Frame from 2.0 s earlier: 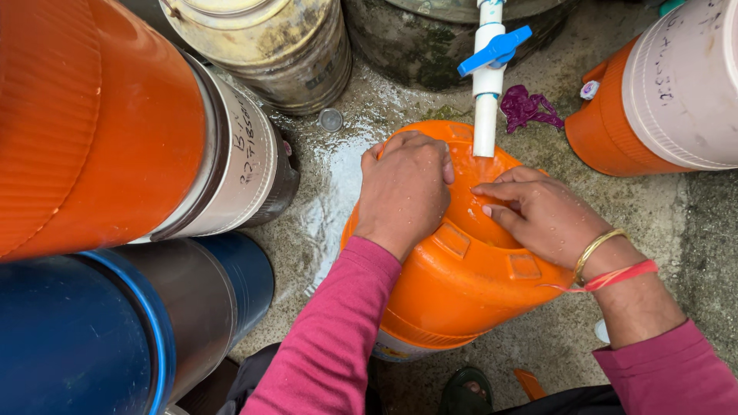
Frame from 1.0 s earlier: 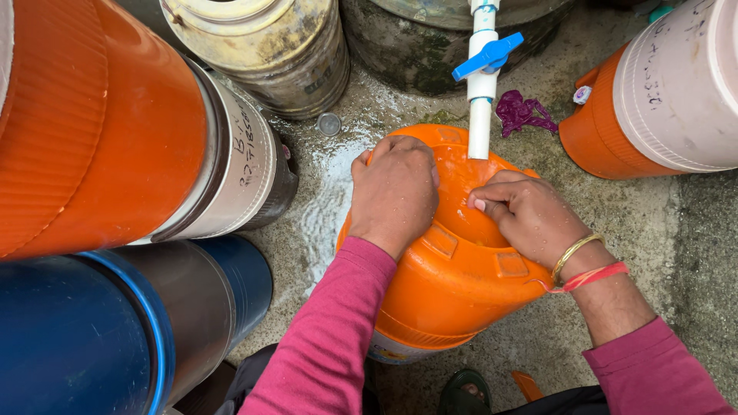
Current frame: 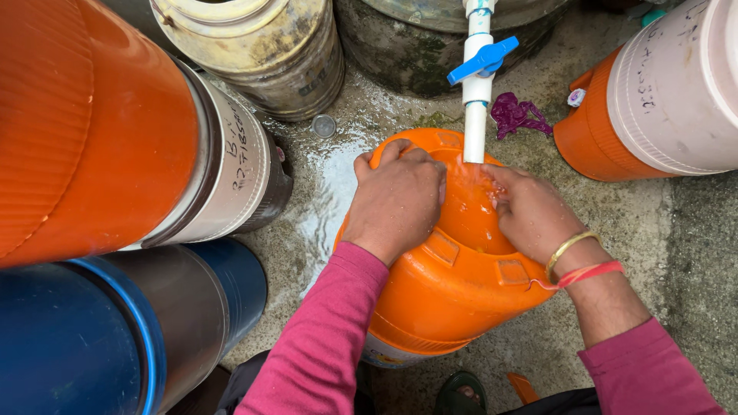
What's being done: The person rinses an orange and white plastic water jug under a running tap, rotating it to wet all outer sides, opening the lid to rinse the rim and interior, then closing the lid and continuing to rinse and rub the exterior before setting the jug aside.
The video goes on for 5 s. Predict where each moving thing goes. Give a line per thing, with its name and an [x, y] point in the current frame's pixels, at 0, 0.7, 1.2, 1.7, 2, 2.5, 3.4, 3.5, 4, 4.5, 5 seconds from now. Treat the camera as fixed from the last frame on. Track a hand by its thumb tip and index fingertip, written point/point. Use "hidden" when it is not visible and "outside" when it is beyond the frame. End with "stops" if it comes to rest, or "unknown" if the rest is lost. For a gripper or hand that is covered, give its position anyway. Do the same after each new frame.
left hand: [435, 186]/[433, 185] [429, 189]/[433, 193] [416, 188]/[427, 186] [416, 189]/[425, 187] [430, 187]/[434, 182] [428, 190]/[435, 179] [417, 169]/[419, 152] [417, 164]/[414, 149] [416, 174]/[418, 157] [420, 177]/[421, 161] [415, 173]/[423, 155]
right hand: [503, 205]/[482, 172] [504, 209]/[477, 173] [493, 208]/[466, 195] [482, 218]/[474, 203] [476, 205]/[484, 202] [483, 203]/[487, 196] [474, 208]/[458, 180] [467, 213]/[444, 186] [464, 208]/[455, 183] [449, 210]/[439, 195] [511, 223]/[491, 209]

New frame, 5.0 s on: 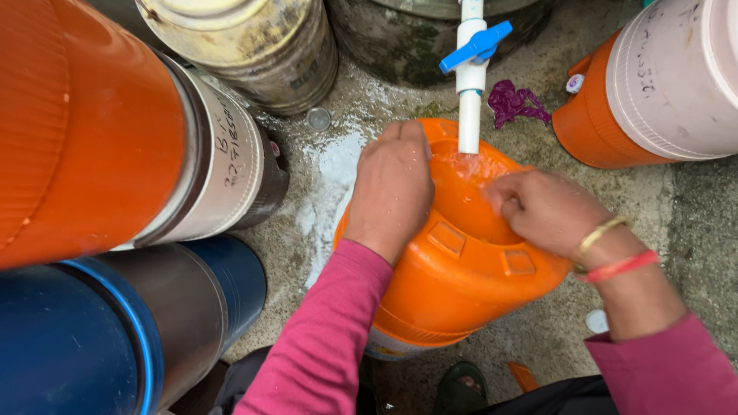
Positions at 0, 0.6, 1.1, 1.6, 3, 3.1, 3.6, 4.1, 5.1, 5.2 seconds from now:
orange and white plastic water jug with flower print: [442, 255] [444, 256] [447, 253] [433, 238] [424, 226] [426, 228] [412, 227] [365, 249] [383, 241] [384, 247]
left hand: [411, 165]/[417, 147] [430, 167]/[429, 162] [426, 166]/[422, 159] [393, 150]/[392, 144] [339, 163]/[340, 190] [335, 160]/[337, 183] [314, 271]/[331, 286] [282, 287]/[285, 313] [447, 247]/[441, 190] [451, 271]/[449, 214]
right hand: [509, 213]/[489, 199] [486, 194]/[469, 179] [511, 190]/[511, 160] [489, 177]/[478, 171] [428, 207]/[464, 160] [426, 212]/[463, 161] [428, 207]/[457, 156] [414, 202]/[425, 181] [441, 185]/[445, 164] [440, 185]/[446, 175]

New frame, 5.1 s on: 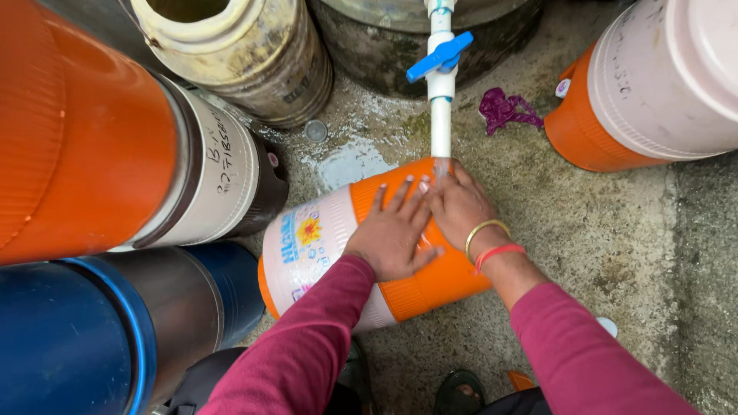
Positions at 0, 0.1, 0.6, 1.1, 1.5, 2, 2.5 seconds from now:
orange and white plastic water jug with flower print: [376, 247] [378, 252] [382, 236] [379, 244] [380, 248] [391, 251] [390, 247]
left hand: [438, 251]/[431, 195] [442, 275]/[441, 220] [425, 186]/[404, 163] [429, 226]/[400, 184] [429, 234]/[409, 192] [462, 255]/[428, 203] [469, 258]/[457, 202]
right hand: [432, 191]/[437, 171] [432, 191]/[439, 182] [445, 168]/[457, 154] [432, 190]/[432, 169] [448, 248]/[424, 220] [450, 200]/[460, 165] [466, 201]/[456, 179]

